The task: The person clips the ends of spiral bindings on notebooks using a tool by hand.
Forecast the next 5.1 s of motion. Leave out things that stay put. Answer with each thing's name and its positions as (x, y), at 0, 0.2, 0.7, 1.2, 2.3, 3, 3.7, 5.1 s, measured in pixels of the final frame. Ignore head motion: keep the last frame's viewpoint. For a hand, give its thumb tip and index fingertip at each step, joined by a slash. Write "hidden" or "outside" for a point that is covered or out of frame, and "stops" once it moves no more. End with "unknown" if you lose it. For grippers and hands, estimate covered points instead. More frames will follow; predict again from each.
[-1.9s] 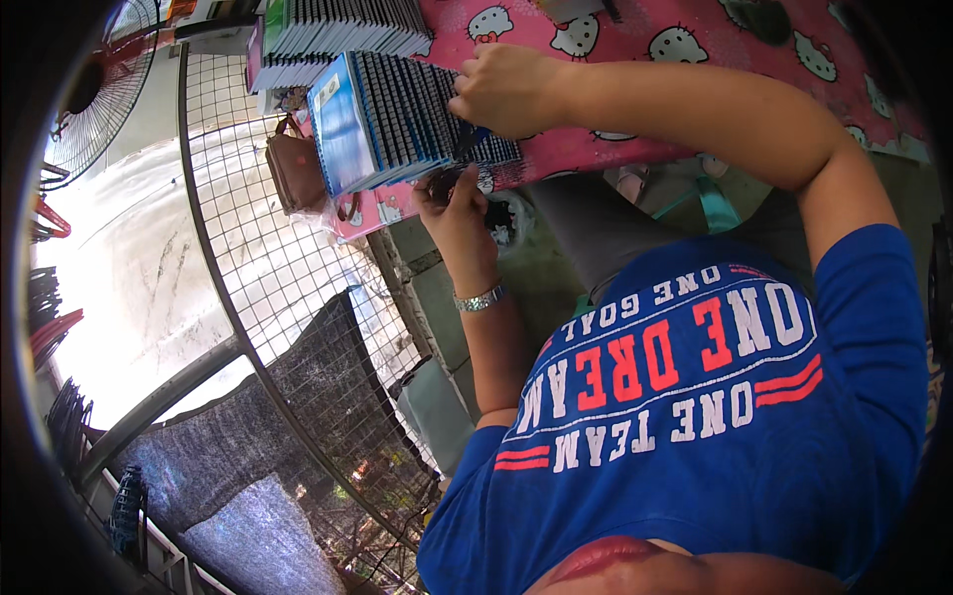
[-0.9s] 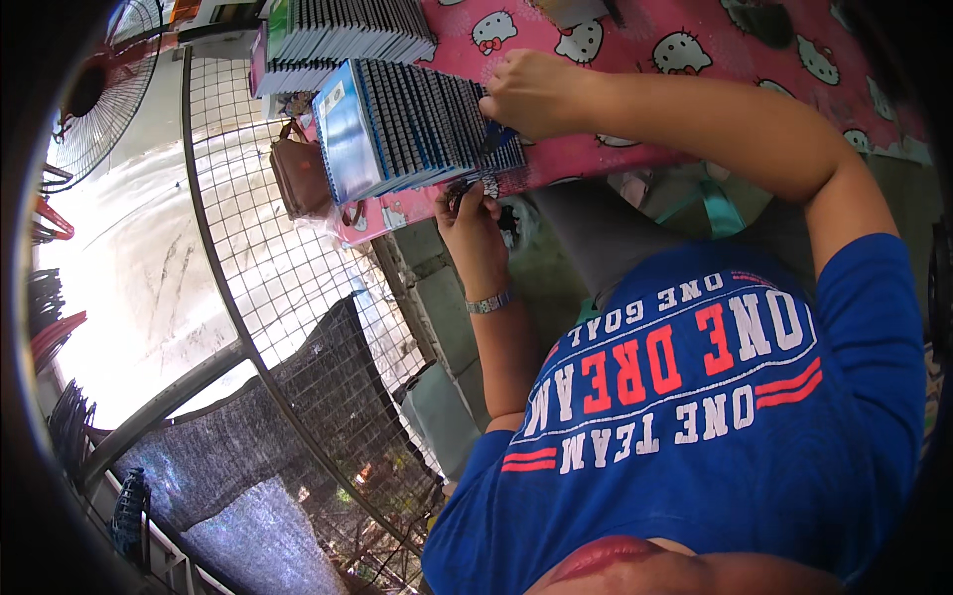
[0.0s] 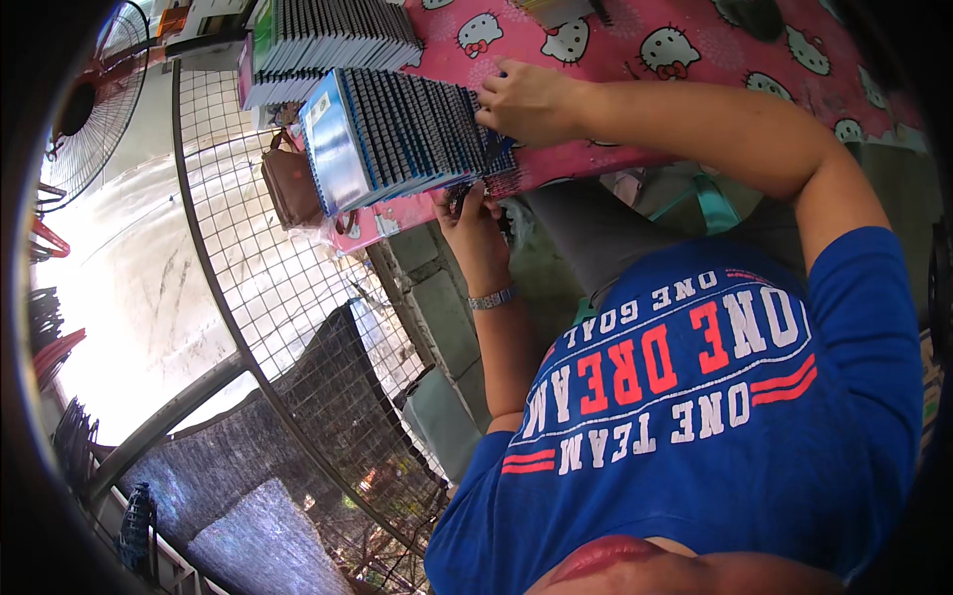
blue-handled cutting pliers: (494, 147) (493, 156) (505, 149) (510, 146) (514, 156) (517, 157) (520, 150) (571, 143)
bunch of black spiral clippings: (457, 198) (461, 200) (463, 201) (466, 197) (480, 196) (489, 191) (494, 188) hidden
left hand: (479, 185)/(459, 187) (483, 186)/(463, 187) (487, 186)/(467, 190) (486, 185)/(463, 187) (504, 182)/(483, 182) (512, 182)/(486, 180) (517, 179)/(490, 180) (493, 229)/(487, 230)
right hand: (506, 125)/(505, 118) (511, 135)/(513, 129) (519, 133)/(525, 126) (518, 130)/(519, 125) (536, 140)/(536, 136) (534, 141)/(529, 133) (529, 134)/(529, 128) (584, 146)/(566, 123)

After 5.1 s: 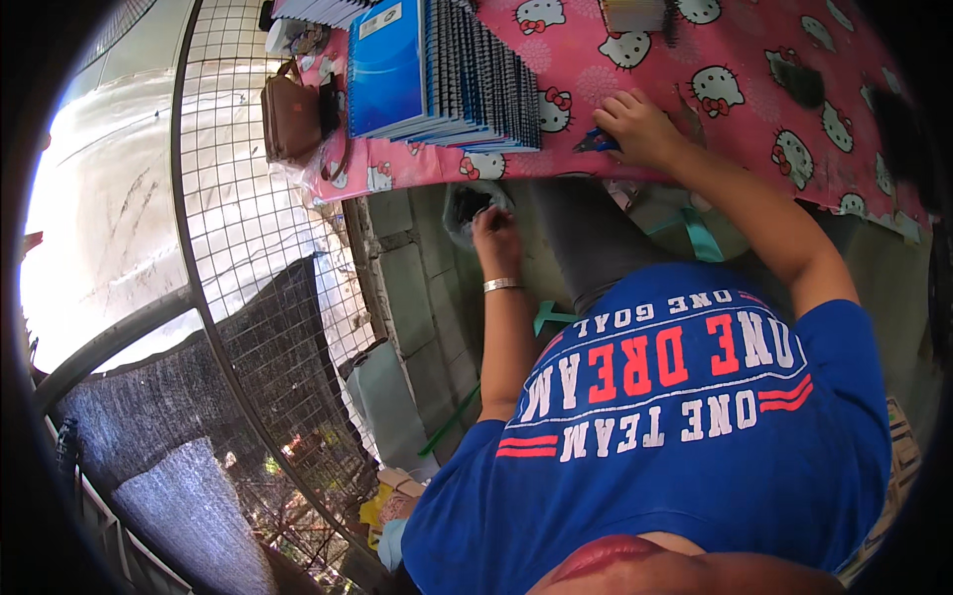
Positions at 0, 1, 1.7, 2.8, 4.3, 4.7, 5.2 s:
blue-handled cutting pliers: (599, 141) (489, 105) (502, 110) (514, 105) (523, 110) (528, 115) (548, 135)
left hand: (490, 206)/(483, 206) (460, 54)/(438, 28) (451, 79)/(444, 43) (448, 91)/(446, 31) stops
right hand: (609, 147)/(600, 120) (504, 138)/(482, 80) (511, 137)/(494, 94) (512, 123)/(507, 102) (519, 126)/(515, 105) (524, 130)/(521, 113) (530, 142)/(522, 126)

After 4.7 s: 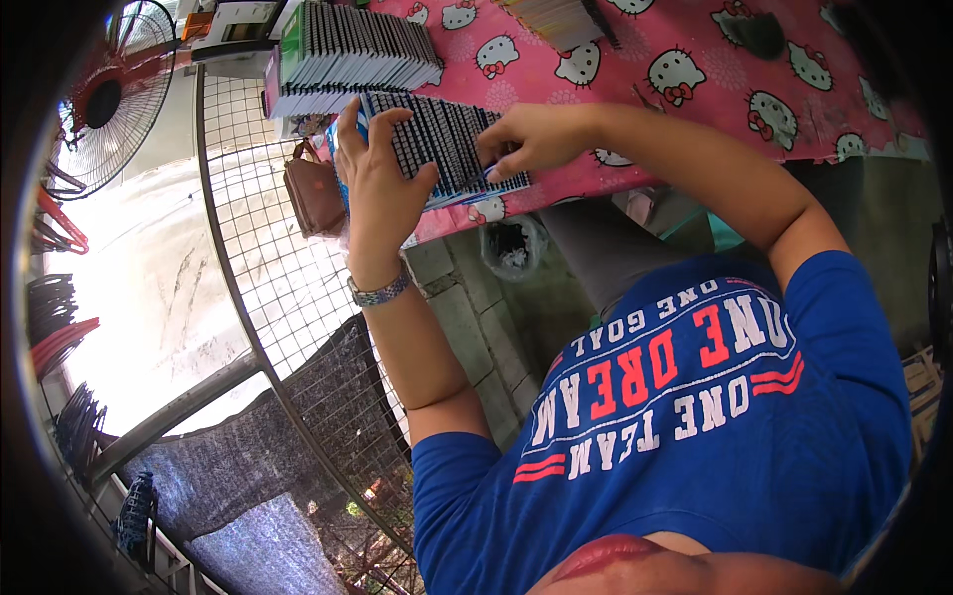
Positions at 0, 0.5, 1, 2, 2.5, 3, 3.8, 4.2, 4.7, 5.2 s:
blue-handled cutting pliers: (499, 164) (524, 176) (507, 165) (519, 170) (514, 167) (518, 162) (527, 164) (528, 164) (529, 166) (548, 173)
right hand: (496, 180)/(494, 162) (506, 188)/(500, 173) (518, 188)/(508, 172) (523, 188)/(516, 172) (525, 185)/(498, 161) (524, 184)/(514, 168) (524, 177)/(520, 164) (530, 177)/(525, 164) (540, 186)/(519, 166) (536, 190)/(527, 177)

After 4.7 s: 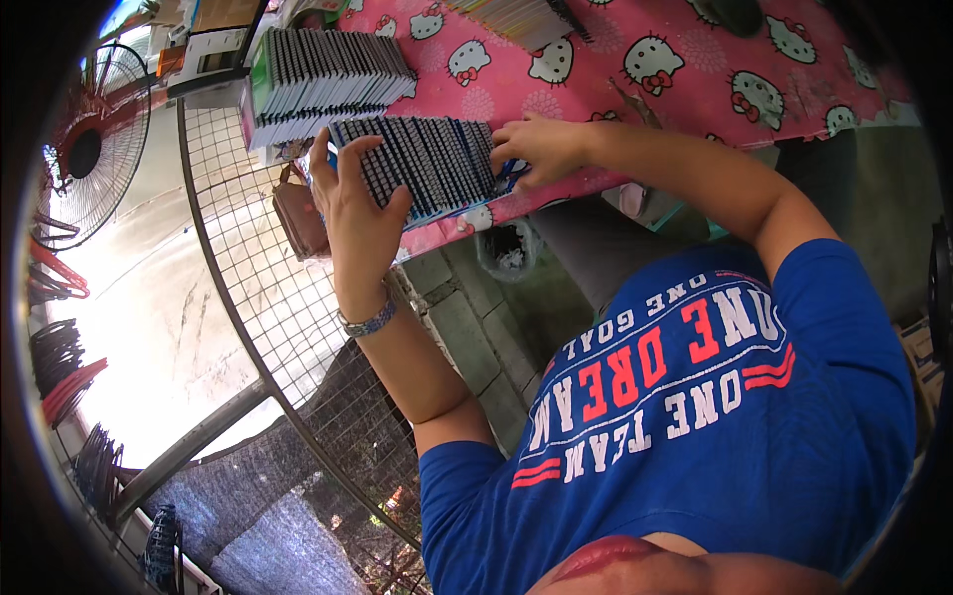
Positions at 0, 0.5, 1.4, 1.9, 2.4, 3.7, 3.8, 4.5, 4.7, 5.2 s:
blue-handled cutting pliers: (511, 173) (532, 178) (520, 174) (527, 181) (520, 171) (539, 172) (517, 168) (518, 175) stops
right hand: (524, 193)/(502, 174) (521, 197)/(511, 184) (523, 198)/(512, 181) (527, 197)/(515, 182) (535, 191)/(518, 177) (528, 190)/(524, 179) (535, 188)/(523, 175) stops

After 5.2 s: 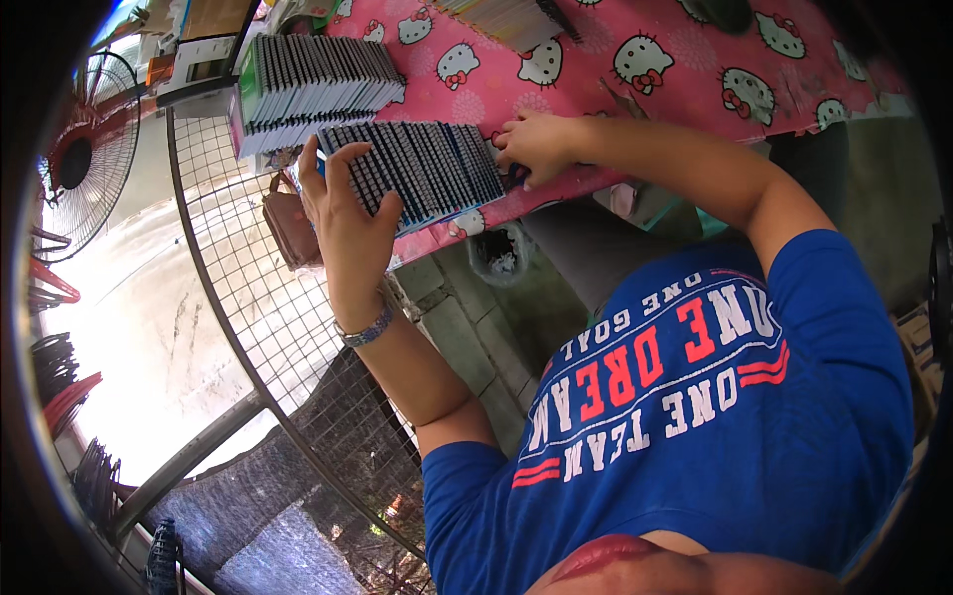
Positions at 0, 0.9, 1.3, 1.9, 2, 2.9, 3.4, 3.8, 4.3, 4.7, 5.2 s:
blue-handled cutting pliers: (515, 174) (523, 171) (521, 175) (521, 177) (521, 175) (516, 179) (514, 181) (514, 182) (514, 183) (541, 170) (534, 110)
right hand: (533, 188)/(513, 172) (538, 185)/(512, 165) (537, 190)/(513, 170) (535, 192)/(511, 175) (528, 192)/(508, 176) (523, 188)/(510, 174) (533, 188)/(512, 182) (519, 189)/(513, 177) (542, 189)/(525, 181) (523, 181)/(523, 175) (478, 170)/(476, 151)

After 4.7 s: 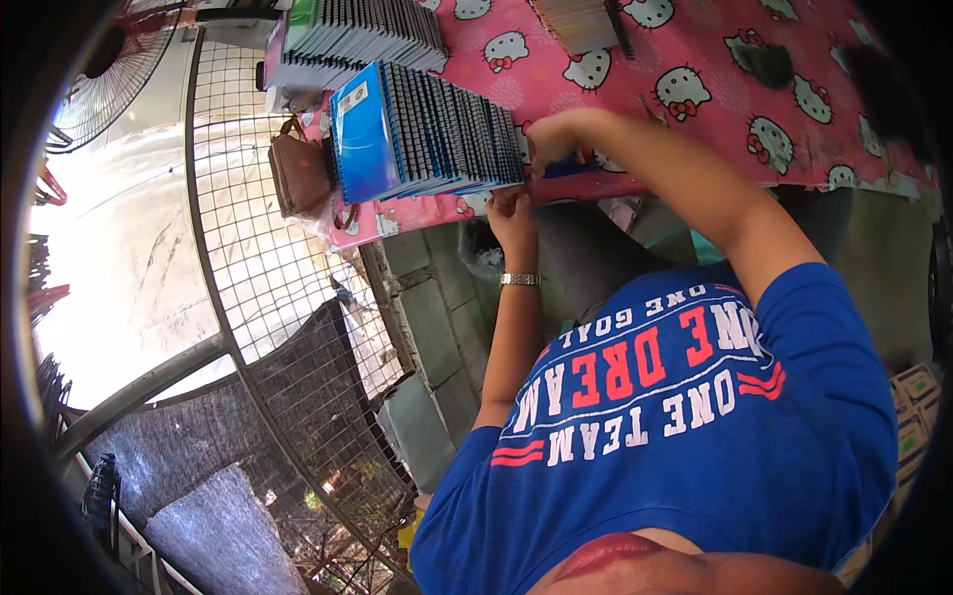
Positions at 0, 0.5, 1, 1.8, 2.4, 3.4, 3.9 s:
stack of blue spiral notebooks: (423, 134) (416, 123) (359, 125) (339, 111) (326, 104) stops
stack of yellow spiral notebooks: (578, 22) (578, 22) (578, 22) (578, 22) outside (504, 96) (553, 95)
blue-handled cutting pliers: (563, 167) (568, 109) (568, 109) (568, 109) (640, 31) (594, 171) (567, 110)
left hand: (524, 189)/(517, 184) (425, 207)/(459, 176) (371, 169)/(401, 139) (329, 163)/(362, 147) (495, 24)/(529, 19) (383, 138)/(381, 114) (459, 112)/(450, 60)
right hand: (541, 174)/(541, 169) (501, 152)/(501, 135) (418, 125)/(443, 108) (484, 153)/(470, 122) (644, 2)/(635, 9) (603, 124)/(587, 134) (605, 129)/(538, 66)

